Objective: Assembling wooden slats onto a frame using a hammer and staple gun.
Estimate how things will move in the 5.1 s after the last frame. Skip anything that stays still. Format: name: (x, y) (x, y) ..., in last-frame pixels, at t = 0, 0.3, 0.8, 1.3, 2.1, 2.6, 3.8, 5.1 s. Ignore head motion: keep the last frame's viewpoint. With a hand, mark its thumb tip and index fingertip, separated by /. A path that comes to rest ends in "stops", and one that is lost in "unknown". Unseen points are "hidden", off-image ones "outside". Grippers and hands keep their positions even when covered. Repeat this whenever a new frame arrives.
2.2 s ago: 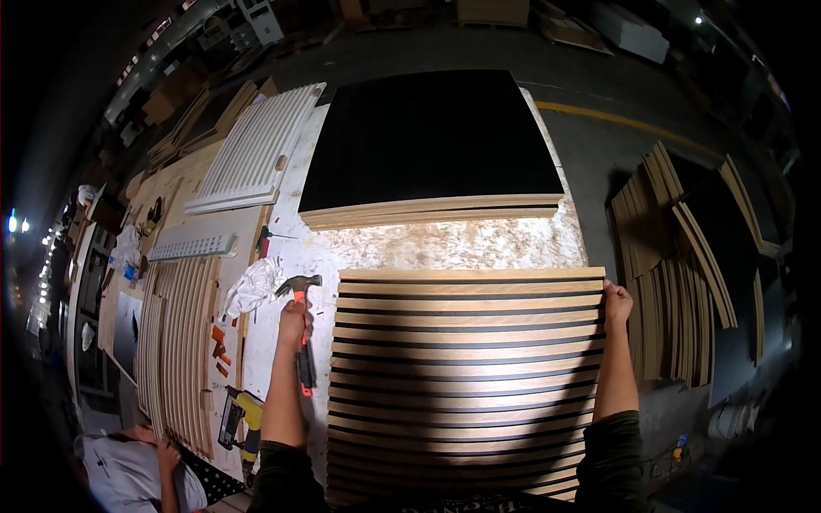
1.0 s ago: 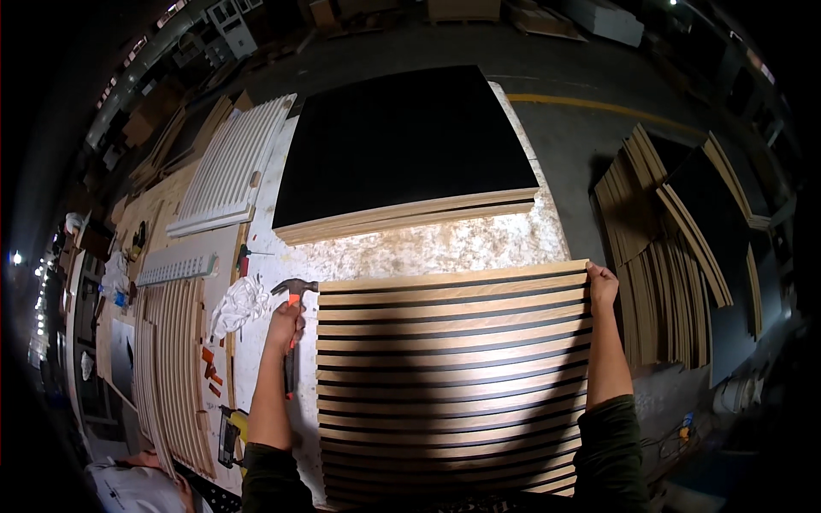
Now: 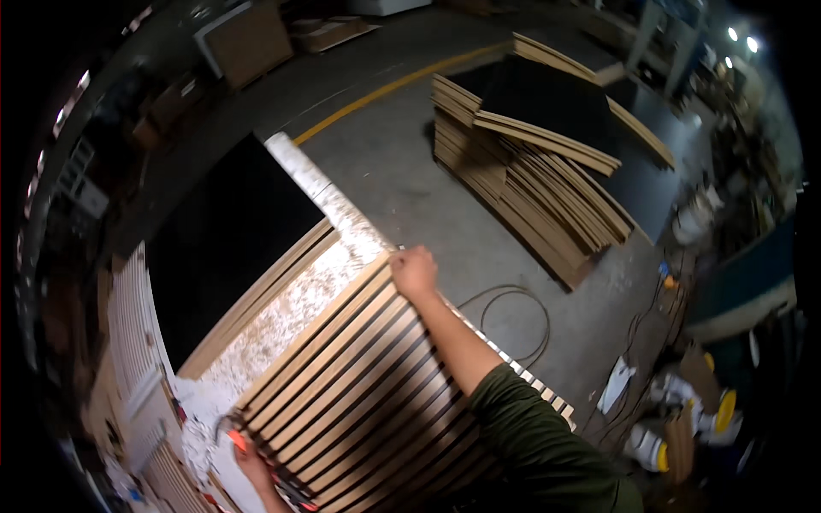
claw hammer with orange and black handle: (260, 463) (327, 465) (324, 452) (332, 452) (373, 350) (368, 326) (372, 267) (372, 283)
left hand: (246, 437)/(246, 434) (323, 439)/(322, 441) (321, 429)/(314, 425) (327, 420)/(329, 424) (376, 332)/(371, 334) (377, 310)/(370, 314) (392, 274)/(397, 260) (382, 281)/(374, 266)
right hand: (397, 259)/(395, 257) (401, 296)/(408, 268) (462, 363)/(472, 325) (420, 404)/(420, 358) (344, 373)/(330, 350) (344, 355)/(335, 338) (297, 337)/(297, 308) (311, 361)/(303, 318)

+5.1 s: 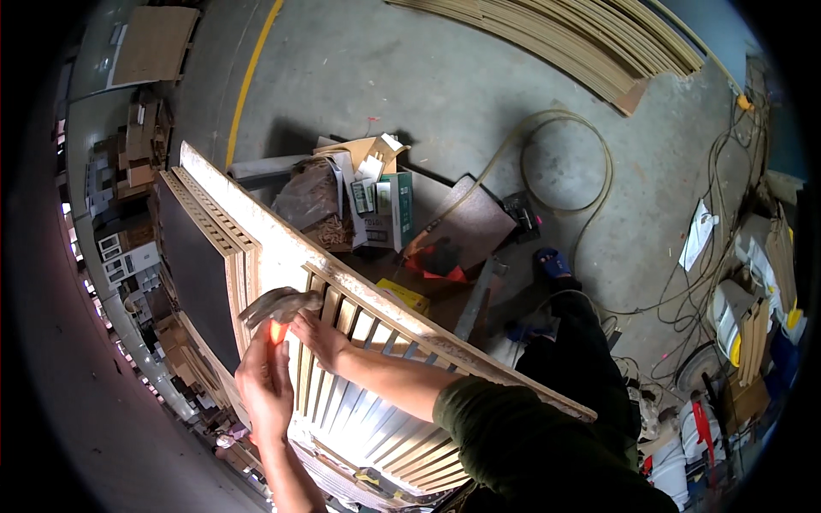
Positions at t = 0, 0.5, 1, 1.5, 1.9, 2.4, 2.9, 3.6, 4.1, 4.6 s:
claw hammer with orange and black handle: (272, 359) (356, 451) (375, 463) (354, 443) (354, 434) (358, 434) (338, 435) (314, 384) (304, 351) (308, 352)
left hand: (281, 347)/(269, 325) (332, 435)/(331, 428) (360, 462)/(361, 456) (339, 438)/(343, 435) (338, 430)/(340, 423) (342, 426)/(345, 421) (332, 431)/(323, 421) (320, 379)/(301, 363) (321, 323)/(317, 298) (313, 350)/(295, 329)
right hand: (316, 360)/(290, 326) (353, 323)/(345, 281) (379, 255)/(385, 247) (379, 240)/(390, 234) (384, 235)/(398, 237) (382, 232)/(393, 231) (380, 227)/(393, 230) (353, 318)/(344, 298) (349, 368)/(330, 327) (343, 362)/(324, 326)

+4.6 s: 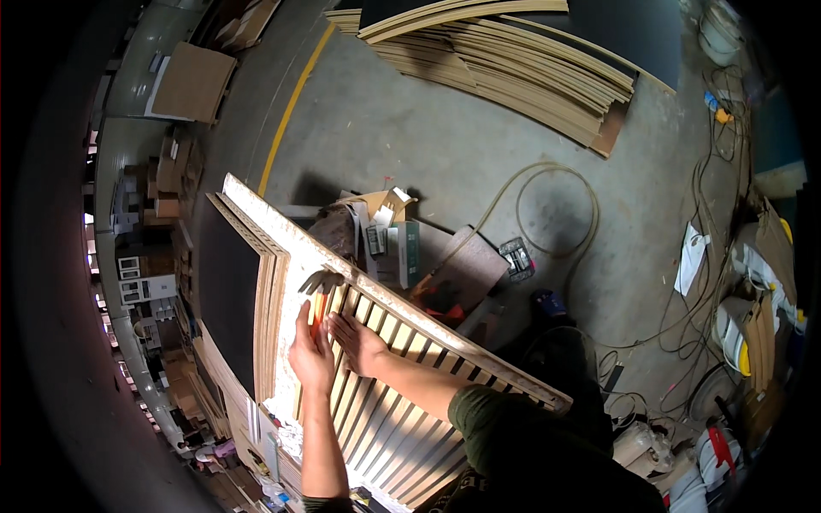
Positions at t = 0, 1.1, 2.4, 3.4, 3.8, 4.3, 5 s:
claw hammer with orange and black handle: (316, 326) (314, 416) (331, 444) (389, 409) (391, 409) (395, 402) (431, 407)
left hand: (320, 324)/(309, 305) (302, 409)/(301, 405) (322, 437)/(324, 435) (393, 401)/(380, 385) (391, 397)/(374, 382) (400, 394)/(382, 379) (444, 385)/(426, 369)
right hand: (345, 359)/(332, 326) (335, 264)/(342, 260) (355, 245)/(362, 241) (482, 389)/(474, 353) (476, 388)/(467, 352) (481, 389)/(472, 353) (490, 378)/(480, 345)

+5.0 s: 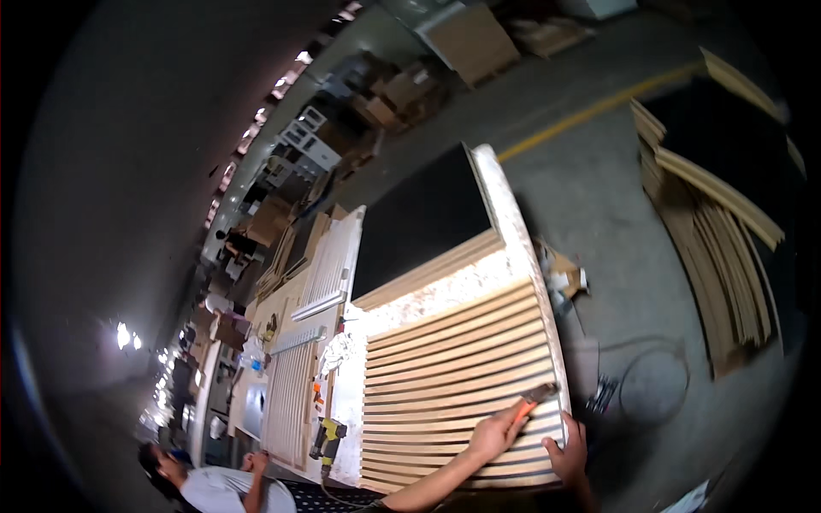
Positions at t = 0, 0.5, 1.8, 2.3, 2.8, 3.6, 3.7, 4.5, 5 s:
claw hammer with orange and black handle: (508, 425) (435, 463) (352, 461) stops
left hand: (525, 419)/(523, 400) (452, 455)/(454, 438) (395, 460)/(393, 457) (425, 482)/(412, 467) (417, 496)/(406, 480) (400, 481)/(402, 474) (401, 481)/(403, 474) (399, 485)/(403, 483) (399, 489)/(400, 485)
right hand: (546, 442)/(565, 416) (521, 442)/(541, 409) (592, 436)/(606, 420) (545, 443)/(564, 420) (588, 453)/(614, 437) (617, 441)/(625, 434) (623, 438)/(628, 433) (617, 450)/(617, 444) (611, 459)/(618, 449)

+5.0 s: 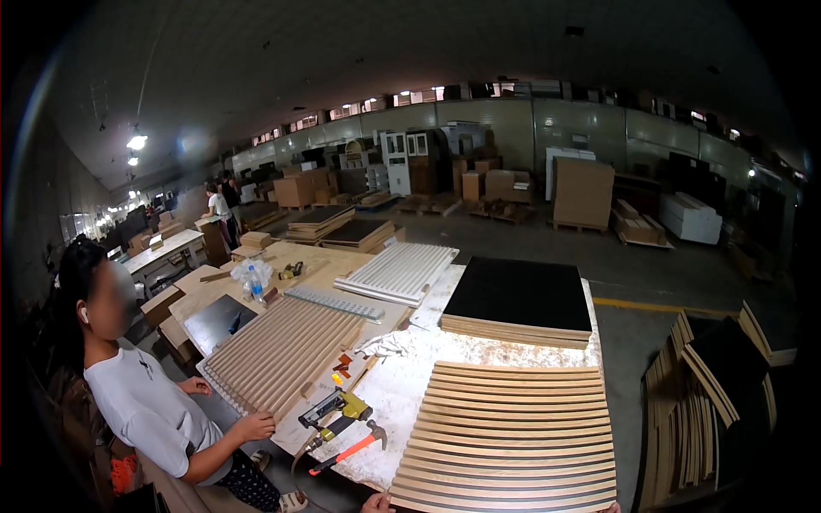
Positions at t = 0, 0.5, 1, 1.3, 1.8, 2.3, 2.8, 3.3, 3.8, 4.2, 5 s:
claw hammer with orange and black handle: (350, 450) (350, 450) (359, 462) outside outside outside outside outside (542, 503) (554, 493) (549, 508)
left hand: (386, 498)/(387, 495) (390, 497)/(389, 497) (367, 461)/(361, 456) (351, 501)/(361, 504) (363, 502)/(370, 505) (364, 505)/(371, 508) (371, 505)/(375, 508) (396, 499)/(398, 500) (557, 496)/(554, 499) (566, 492)/(564, 495) (562, 505)/(558, 506)
right hand: (614, 506)/(615, 503) (625, 500)/(623, 499) (627, 498)/(624, 499) (631, 497)/(628, 497) (635, 495)/(629, 496) (632, 495)/(625, 497) (631, 496)/(624, 497) (608, 505)/(605, 508) (598, 507)/(603, 496) (591, 508)/(596, 498) (590, 512)/(591, 506)

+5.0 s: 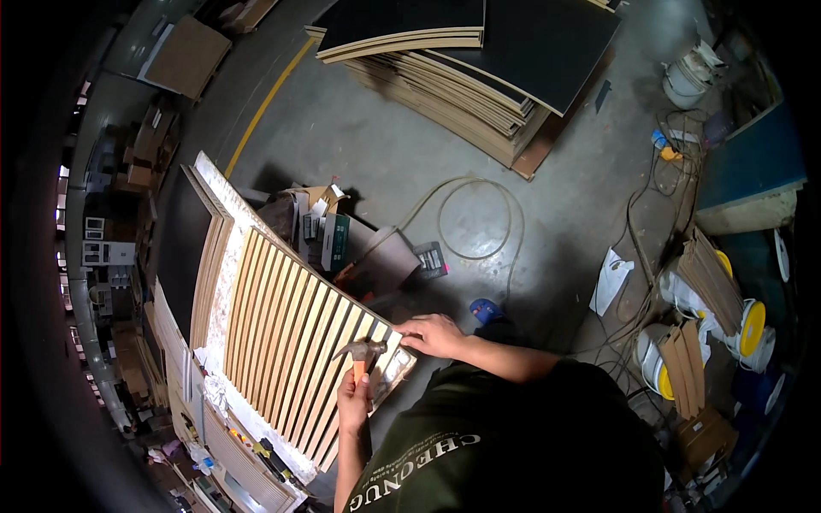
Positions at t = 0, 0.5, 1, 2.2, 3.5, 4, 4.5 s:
claw hammer with orange and black handle: (361, 389) (371, 413) (363, 421) (354, 434) (313, 412) hidden hidden
crumpled white rag: (217, 391) (217, 391) (217, 391) (217, 391) (225, 387) (225, 373) (254, 424)
left hand: (365, 375)/(368, 371) (374, 399)/(376, 395) (365, 408)/(367, 405) (353, 417)/(358, 423) (232, 394)/(221, 393) (238, 376)/(241, 377) (275, 440)/(273, 432)
right hand: (403, 341)/(397, 330) (412, 360)/(402, 344) (408, 368)/(399, 338) (373, 358)/(362, 321) (312, 401)/(300, 388) (324, 390)/(309, 372) (329, 374)/(318, 371)

